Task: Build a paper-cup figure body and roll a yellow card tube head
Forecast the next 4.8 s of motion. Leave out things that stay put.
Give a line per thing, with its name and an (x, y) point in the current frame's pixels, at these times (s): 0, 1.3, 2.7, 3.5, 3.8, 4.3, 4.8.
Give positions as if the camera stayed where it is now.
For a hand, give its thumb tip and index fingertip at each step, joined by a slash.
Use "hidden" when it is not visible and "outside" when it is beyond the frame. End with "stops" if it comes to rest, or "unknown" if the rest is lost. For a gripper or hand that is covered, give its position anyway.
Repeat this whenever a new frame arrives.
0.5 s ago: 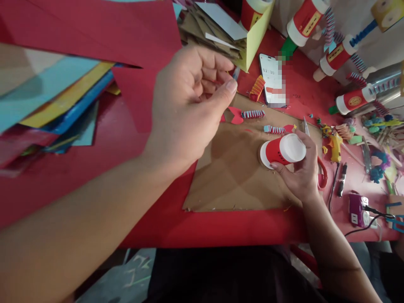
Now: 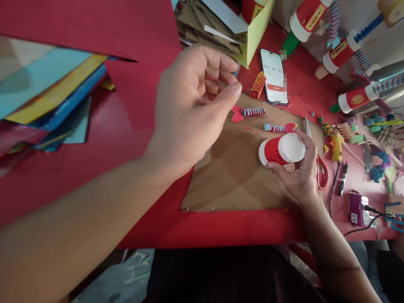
red and white paper cup: (281, 151) (303, 155) (288, 146) (275, 157) (277, 157) (274, 166) (276, 165)
left hand: (236, 93)/(239, 72) (283, 173)/(290, 129) (285, 150)/(273, 114) (273, 172)/(281, 139) (276, 159)/(282, 130) (276, 163)/(302, 153) (281, 164)/(303, 149)
right hand: (266, 162)/(294, 129) (352, 149)/(327, 136) (276, 175)/(301, 137) (306, 159)/(297, 145) (276, 166)/(265, 148) (274, 167)/(264, 155) (276, 167)/(267, 152)

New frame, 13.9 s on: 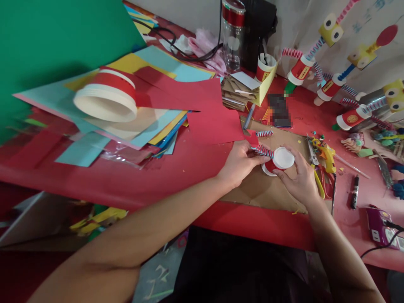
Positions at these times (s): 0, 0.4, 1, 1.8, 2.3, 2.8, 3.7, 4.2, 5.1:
left hand: (272, 157)/(268, 153) (276, 157)/(270, 152) (278, 164)/(270, 147) (264, 154)/(271, 154) (264, 153)/(273, 160) (263, 153)/(269, 156) (192, 81)/(213, 100) (258, 158)/(262, 146) (269, 156)/(267, 130)

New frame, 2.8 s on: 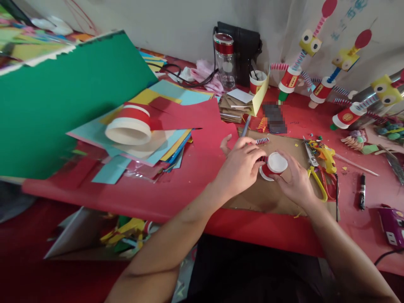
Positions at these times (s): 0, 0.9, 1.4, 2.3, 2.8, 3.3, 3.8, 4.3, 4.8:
striped paper spring arm with red tip: (261, 141) (261, 141) (261, 141) (261, 141) (261, 141) (261, 141) (263, 142) (255, 118) (250, 112)
left hand: (258, 159)/(265, 161) (186, 107)/(206, 118) (254, 164)/(257, 152) (260, 161)/(258, 137) (246, 147)/(246, 142) (252, 161)/(250, 150) (260, 145)/(260, 141) (267, 122)/(263, 116) (254, 114)/(256, 104)
right hand: (273, 172)/(274, 153) (272, 172)/(274, 151) (272, 171)/(273, 152) (271, 173)/(274, 151) (273, 172)/(274, 151) (272, 173)/(273, 151) (307, 155)/(306, 148) (318, 158)/(326, 158) unknown

